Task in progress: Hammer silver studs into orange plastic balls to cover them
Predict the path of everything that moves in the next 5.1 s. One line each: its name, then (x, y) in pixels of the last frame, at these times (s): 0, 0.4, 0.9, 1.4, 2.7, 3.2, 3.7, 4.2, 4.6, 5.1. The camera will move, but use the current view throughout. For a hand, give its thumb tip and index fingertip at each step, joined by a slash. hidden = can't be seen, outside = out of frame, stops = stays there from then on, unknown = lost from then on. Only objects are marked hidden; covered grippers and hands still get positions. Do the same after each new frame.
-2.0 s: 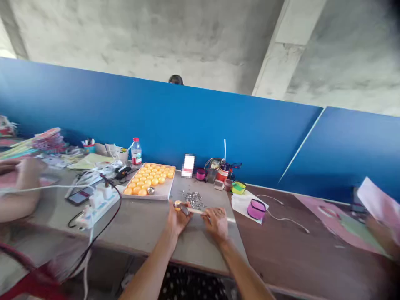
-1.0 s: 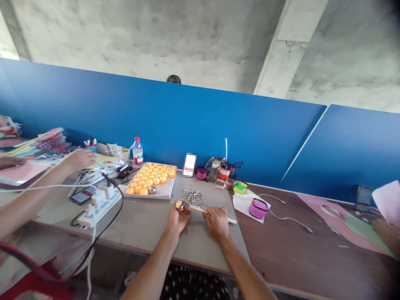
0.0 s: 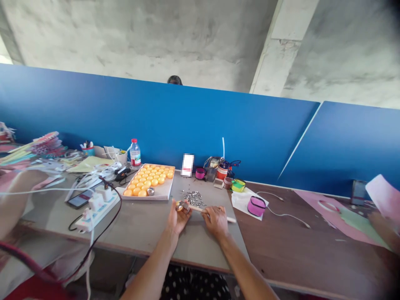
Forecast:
wooden-handled hammer: (207, 212) (206, 211) (206, 211) (206, 212) (215, 211) (226, 206) stops
right hand: (204, 212)/(206, 214) (205, 212)/(206, 212) (205, 212)/(206, 212) (204, 212)/(205, 213) (209, 209)/(210, 210) (222, 203)/(225, 202) (223, 199)/(227, 199) (222, 200)/(227, 200) (199, 199)/(202, 194) (200, 202)/(203, 194)

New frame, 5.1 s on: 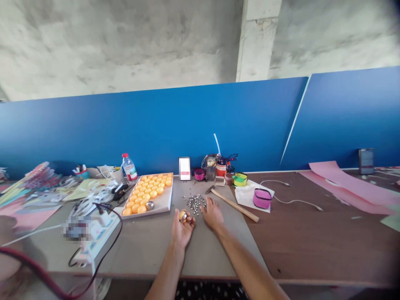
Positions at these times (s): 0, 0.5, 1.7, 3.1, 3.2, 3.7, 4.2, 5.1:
orange plastic ball with silver studs: (183, 216) (183, 217) (183, 216) (184, 217) (184, 217) (187, 212) stops
left hand: (179, 210)/(184, 211) (179, 210)/(184, 210) (179, 210)/(184, 211) (180, 210)/(185, 211) (180, 210)/(185, 211) (185, 211)/(186, 206) (187, 209)/(191, 211) (189, 211)/(189, 210)
right hand: (203, 206)/(205, 197) (203, 207)/(204, 200) (206, 207)/(208, 203) (208, 206)/(205, 206) (209, 206)/(205, 205) (201, 206)/(201, 205) (198, 211)/(198, 210) (197, 212)/(198, 212)

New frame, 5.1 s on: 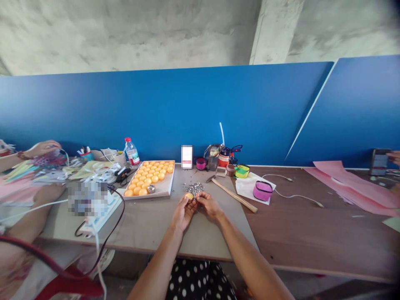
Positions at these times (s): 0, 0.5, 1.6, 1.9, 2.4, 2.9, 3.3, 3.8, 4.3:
right hand: (196, 198)/(197, 198) (196, 199)/(197, 198) (196, 200)/(196, 199) (196, 201)/(196, 200) (196, 200)/(197, 200) (200, 194)/(201, 195) (204, 198)/(202, 197) (204, 196)/(203, 199) (208, 189)/(207, 192)

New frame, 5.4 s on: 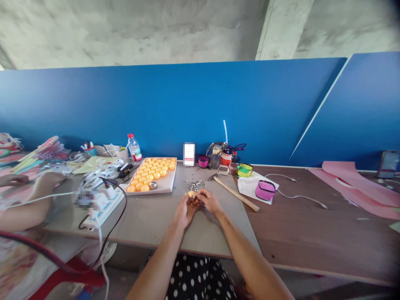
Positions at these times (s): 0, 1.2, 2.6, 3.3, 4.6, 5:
right hand: (197, 196)/(198, 197) (198, 197)/(199, 198) (211, 199)/(207, 197) (202, 192)/(202, 193) (197, 198)/(199, 198) (197, 197)/(199, 197)

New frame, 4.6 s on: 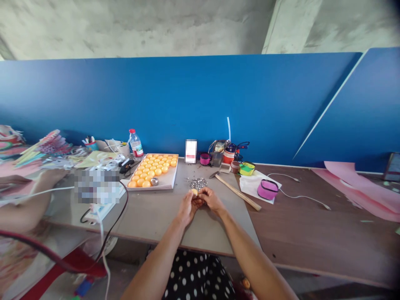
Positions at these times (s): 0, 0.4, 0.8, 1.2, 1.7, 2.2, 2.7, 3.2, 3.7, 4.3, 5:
left hand: (194, 190)/(197, 194) (193, 190)/(197, 194) (185, 189)/(192, 193) (187, 189)/(193, 193) (191, 190)/(194, 193) (189, 190)/(194, 193) (189, 190)/(194, 192) (190, 190)/(194, 192) (193, 191)/(195, 192) stops
right hand: (198, 195)/(200, 195) (198, 194)/(201, 194) (208, 193)/(208, 187) (208, 194)/(206, 188) (206, 193)/(205, 187) (207, 193)/(205, 196) (204, 190)/(204, 191) (199, 193)/(200, 191) (198, 194)/(198, 194) stops

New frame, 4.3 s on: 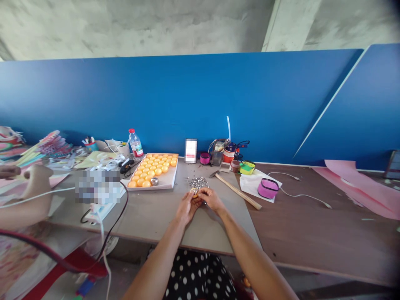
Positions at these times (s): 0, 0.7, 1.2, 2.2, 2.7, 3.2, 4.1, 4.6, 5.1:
right hand: (199, 195)/(199, 195) (198, 194)/(201, 195) (200, 192)/(201, 193) (204, 189)/(206, 190) (201, 192)/(202, 191) (199, 194)/(199, 194) (200, 194)/(202, 194) (204, 191)/(203, 190) (206, 201)/(203, 202)

